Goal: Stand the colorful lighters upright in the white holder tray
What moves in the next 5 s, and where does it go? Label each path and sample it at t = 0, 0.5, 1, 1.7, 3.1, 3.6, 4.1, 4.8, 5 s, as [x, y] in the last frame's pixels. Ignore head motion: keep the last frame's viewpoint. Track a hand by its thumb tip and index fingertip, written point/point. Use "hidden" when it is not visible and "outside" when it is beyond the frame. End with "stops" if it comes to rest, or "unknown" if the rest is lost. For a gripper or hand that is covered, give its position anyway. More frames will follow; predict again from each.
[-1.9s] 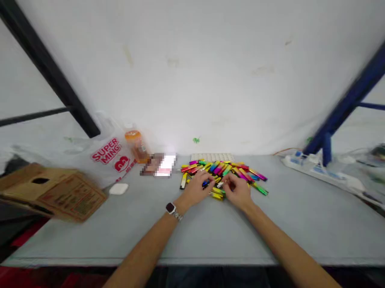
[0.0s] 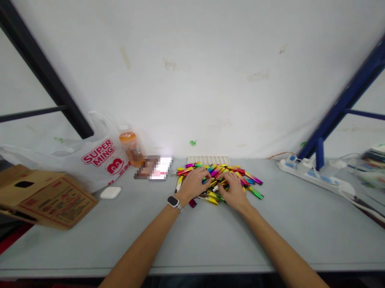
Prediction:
right hand: [220, 185]/[217, 181] [217, 176]/[210, 170] [217, 179]/[212, 175] [214, 179]/[210, 176] [207, 172]/[207, 179] stops

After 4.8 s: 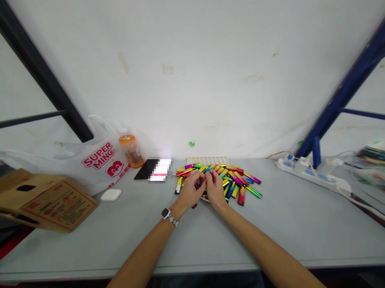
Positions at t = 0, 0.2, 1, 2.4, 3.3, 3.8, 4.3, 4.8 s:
magenta and gold lighter: [205, 181] [205, 181] [206, 168] [204, 151] stops
left hand: [206, 180]/[206, 184] [206, 181]/[205, 184] [198, 172]/[199, 173] [199, 172]/[198, 168] [200, 173]/[199, 168] [194, 172]/[196, 166] [196, 174]/[198, 173] [194, 173]/[197, 170]
right hand: [207, 172]/[207, 180] [207, 173]/[207, 180] [204, 167]/[207, 169] [206, 154]/[206, 153] [205, 152]/[205, 147] [206, 157]/[203, 151] [210, 173]/[205, 168] [201, 170]/[199, 166]

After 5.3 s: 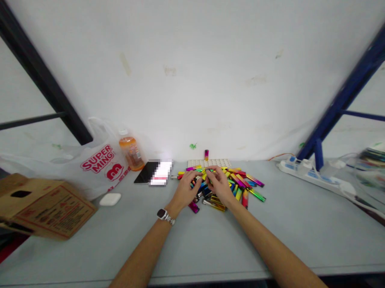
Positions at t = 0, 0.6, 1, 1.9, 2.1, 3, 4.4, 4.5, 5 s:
blue and gold lighter: [211, 173] [217, 184] [214, 183] [215, 184] [215, 183] [214, 184] [208, 154] stops
left hand: [201, 178]/[204, 177] [208, 184]/[212, 182] [207, 184]/[211, 181] [207, 184]/[211, 182] [207, 184]/[211, 182] [206, 185]/[211, 185] [205, 182]/[208, 185] stops
right hand: [207, 172]/[207, 172] [216, 172]/[214, 186] [214, 174]/[212, 187] [217, 171]/[212, 187] [217, 172]/[212, 187] [214, 175]/[212, 188] [208, 154]/[205, 152] stops

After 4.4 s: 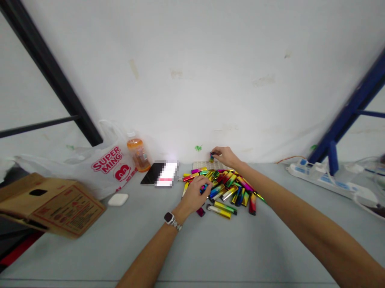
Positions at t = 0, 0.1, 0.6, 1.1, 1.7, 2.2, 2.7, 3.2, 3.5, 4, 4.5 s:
magenta and gold lighter: [198, 170] [198, 170] [198, 170] [198, 170] [197, 171] [200, 172] [203, 172] [208, 172] [214, 178] [216, 186] [218, 188]
left hand: [211, 185]/[214, 187] [212, 185]/[214, 187] [211, 185]/[213, 188] [211, 185]/[212, 188] [191, 178]/[191, 181] [191, 177]/[191, 181] [194, 178]/[194, 181] [203, 172]/[204, 175] [212, 177]/[211, 177] [215, 184]/[214, 181] [219, 187]/[218, 185]
right hand: [214, 156]/[211, 153] [214, 157]/[211, 155] [214, 158]/[211, 154] [216, 161]/[211, 152] [203, 174]/[202, 169] [204, 175]/[205, 172] [207, 177]/[206, 175] [207, 177]/[206, 175] [209, 188]/[211, 190] [216, 172]/[215, 191] [220, 177]/[215, 191]

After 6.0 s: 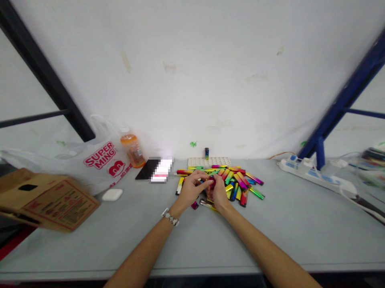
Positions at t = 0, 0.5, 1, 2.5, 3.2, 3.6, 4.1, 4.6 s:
magenta and gold lighter: [212, 183] [212, 183] [207, 171] [206, 156] stops
green and gold lighter: hidden hidden hidden [197, 168] [197, 168] [199, 169] [201, 165] [210, 173]
left hand: [212, 181]/[211, 181] [212, 181]/[211, 180] [204, 173]/[200, 166] [199, 174]/[200, 175] [195, 176]/[196, 177] [194, 179]/[196, 181] [198, 179]/[198, 181] [203, 178]/[205, 182]
right hand: [214, 172]/[210, 187] [214, 170]/[210, 188] [206, 174]/[206, 174] [208, 155]/[205, 152] [212, 162]/[208, 148] [207, 171]/[204, 170] [204, 169]/[205, 167] [206, 175]/[208, 173]

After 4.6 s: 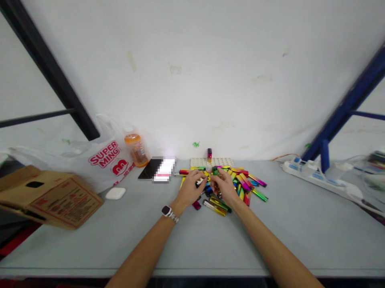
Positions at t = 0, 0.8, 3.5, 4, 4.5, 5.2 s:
green and gold lighter: [213, 174] [215, 182] [216, 183] [216, 183] [213, 181] [212, 169]
left hand: [206, 179]/[208, 182] [214, 182]/[213, 180] [215, 182]/[215, 179] [215, 182]/[215, 179] [211, 179]/[209, 174] [207, 176]/[205, 170]
right hand: [209, 176]/[211, 174] [216, 173]/[211, 185] unknown

